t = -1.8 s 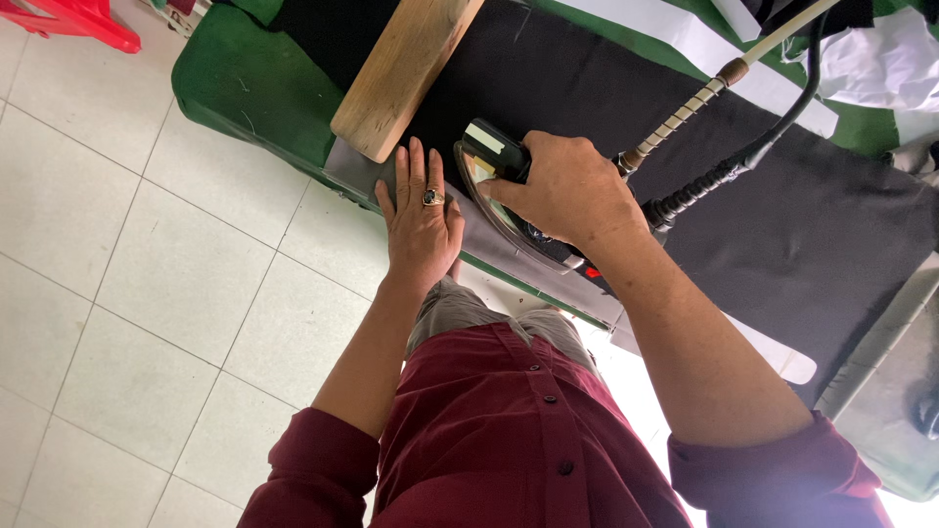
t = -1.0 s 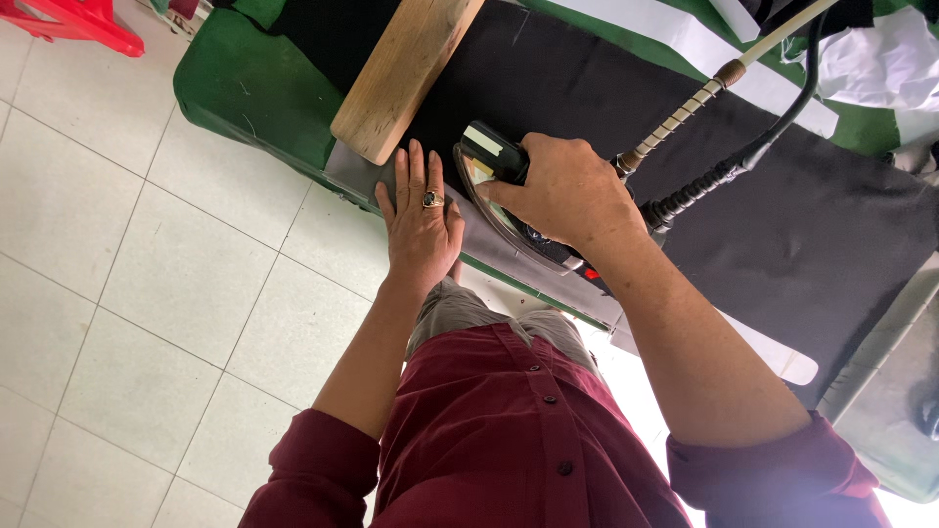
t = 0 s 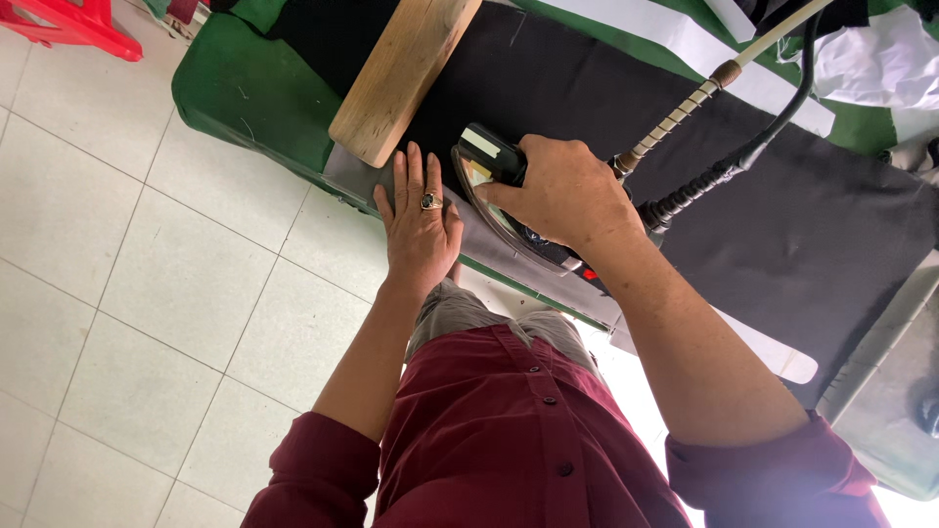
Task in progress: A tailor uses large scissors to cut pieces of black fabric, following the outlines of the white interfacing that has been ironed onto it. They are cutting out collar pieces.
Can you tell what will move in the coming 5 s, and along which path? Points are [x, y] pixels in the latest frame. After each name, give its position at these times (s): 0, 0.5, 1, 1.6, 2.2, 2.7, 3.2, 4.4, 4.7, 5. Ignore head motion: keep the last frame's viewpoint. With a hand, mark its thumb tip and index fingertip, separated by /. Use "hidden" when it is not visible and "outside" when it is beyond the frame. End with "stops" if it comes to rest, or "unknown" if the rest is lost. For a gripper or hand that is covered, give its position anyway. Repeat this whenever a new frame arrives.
steam iron with black handle: [531, 221] [537, 215] [536, 221] [542, 217] [621, 276] [576, 246] [539, 222] stops
left hand: [454, 217]/[434, 161] [463, 206]/[447, 196] [437, 192]/[429, 173] [445, 185]/[452, 152] [478, 216]/[486, 193] [465, 212]/[471, 179] [471, 213]/[447, 167] [558, 261]/[537, 232] [545, 249]/[516, 202] [457, 202]/[444, 148]
right hand: [483, 204]/[520, 180] [490, 204]/[525, 184] [495, 206]/[524, 186] [501, 207]/[530, 186] [593, 274]/[626, 255] [539, 240]/[581, 218] [496, 213]/[540, 188] [471, 193]/[531, 207] [474, 198]/[530, 205] [492, 205]/[533, 190]

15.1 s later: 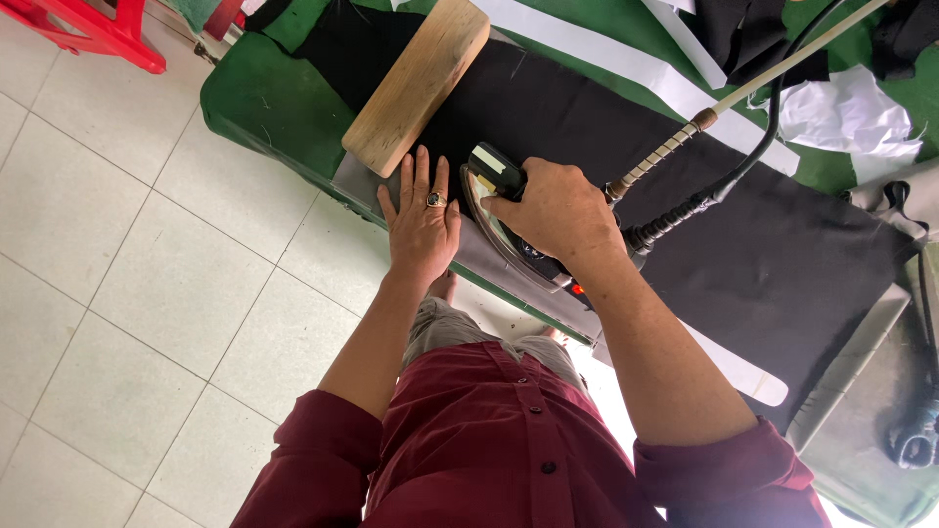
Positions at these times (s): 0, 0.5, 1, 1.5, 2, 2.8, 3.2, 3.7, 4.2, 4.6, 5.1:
steam iron with black handle: [527, 224] [526, 226] [527, 225] [603, 286] [661, 326] [559, 253] [543, 247] [680, 350] [769, 401] [818, 437] [819, 403]
left hand: [455, 213]/[445, 165] [455, 213]/[446, 165] [455, 211]/[446, 164] [456, 210]/[446, 165] [477, 250]/[483, 221] [461, 255]/[464, 226] [553, 345]/[560, 326] [730, 437]/[734, 415] [783, 471]/[792, 452] [745, 456]/[728, 445] [665, 335]/[664, 302]
right hand: [493, 212]/[524, 196] [489, 209]/[524, 195] [494, 209]/[522, 196] [571, 282]/[601, 260] [653, 313]/[663, 317] [537, 236]/[574, 233] [515, 227]/[547, 217] [672, 347]/[671, 315] [762, 405]/[761, 366] [823, 443]/[828, 415] [785, 431]/[818, 425]

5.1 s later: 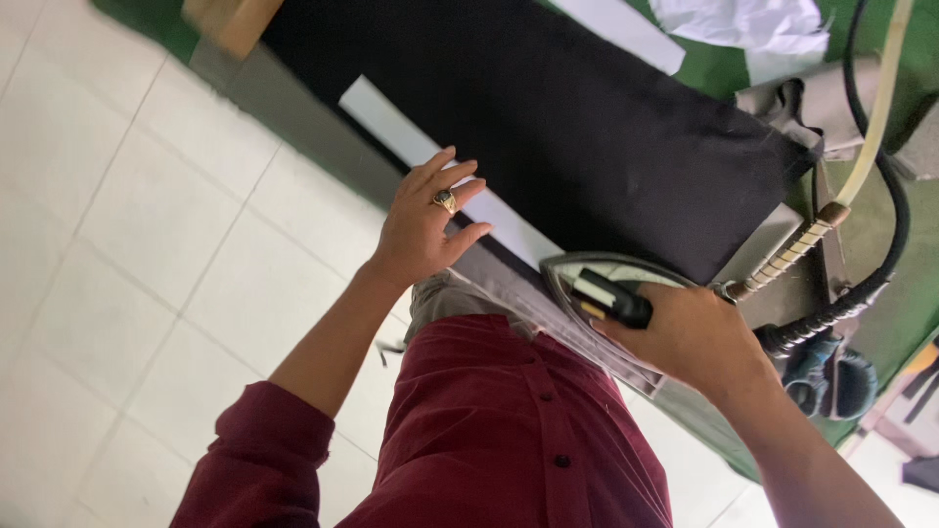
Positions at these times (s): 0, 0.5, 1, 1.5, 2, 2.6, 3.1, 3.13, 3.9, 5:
steam iron with black handle: [638, 305] [629, 303] [637, 259] [666, 260] [552, 259] [430, 149] [388, 105] [384, 104] [352, 94] [476, 202]
wooden pressing block: [232, 21] [232, 21] [232, 21] [232, 21] [232, 21] outside outside outside outside [317, 72]
left hand: [494, 229]/[486, 190] [493, 267]/[555, 194] [507, 258]/[571, 155] [543, 182]/[564, 134] [424, 135]/[450, 89] outside [314, 30]/outside [318, 31]/outside [337, 6]/outside [339, 146]/[382, 98]
right hand: [594, 330]/[642, 333] [609, 326]/[636, 342] [597, 255]/[636, 270] [621, 228]/[655, 276] [499, 268]/[521, 279] [373, 157]/[403, 161] [341, 104]/[364, 115] [335, 103]/[361, 115] [320, 90]/[333, 107] [424, 210]/[449, 217]

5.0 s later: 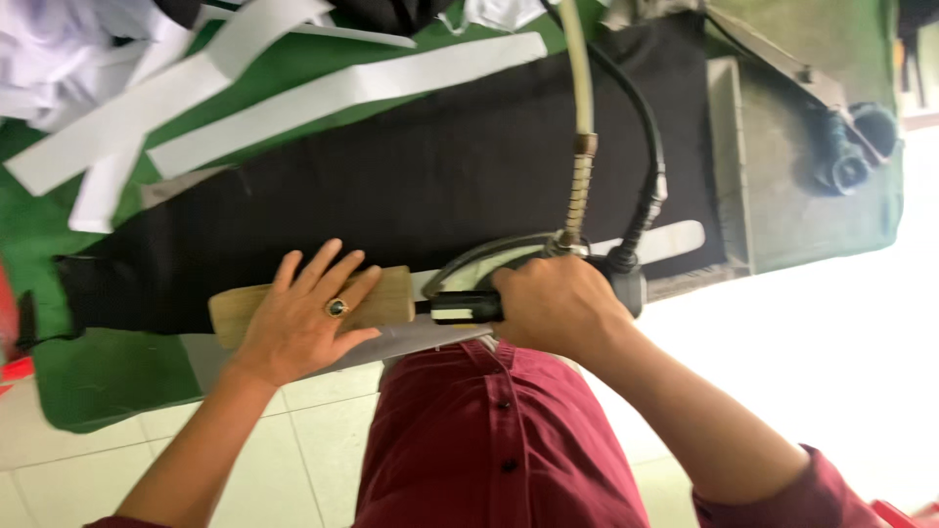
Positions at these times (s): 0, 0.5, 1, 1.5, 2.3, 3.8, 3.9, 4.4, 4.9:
steam iron with black handle: [528, 282] [538, 280] [587, 271] [669, 256] [618, 267] [649, 268] [666, 257] [747, 247] [732, 249]
wooden pressing block: [312, 307] [332, 305] [377, 296] [467, 289] [385, 313] [435, 297] [457, 293] [555, 270] [505, 283]
left hand: [384, 340]/[383, 279] [395, 338]/[398, 275] [444, 329]/[447, 266] [523, 317]/[534, 252] [453, 331]/[447, 267] [494, 331]/[487, 252] [523, 324]/[512, 256] [608, 312]/[608, 236] [564, 318]/[555, 246]
right hand: [504, 328]/[518, 310] [513, 331]/[524, 306] [573, 326]/[589, 308] [655, 298]/[681, 284] [596, 334]/[604, 291] [632, 306]/[649, 266] [662, 301]/[666, 259] [736, 279]/[759, 246] [729, 286]/[743, 244]

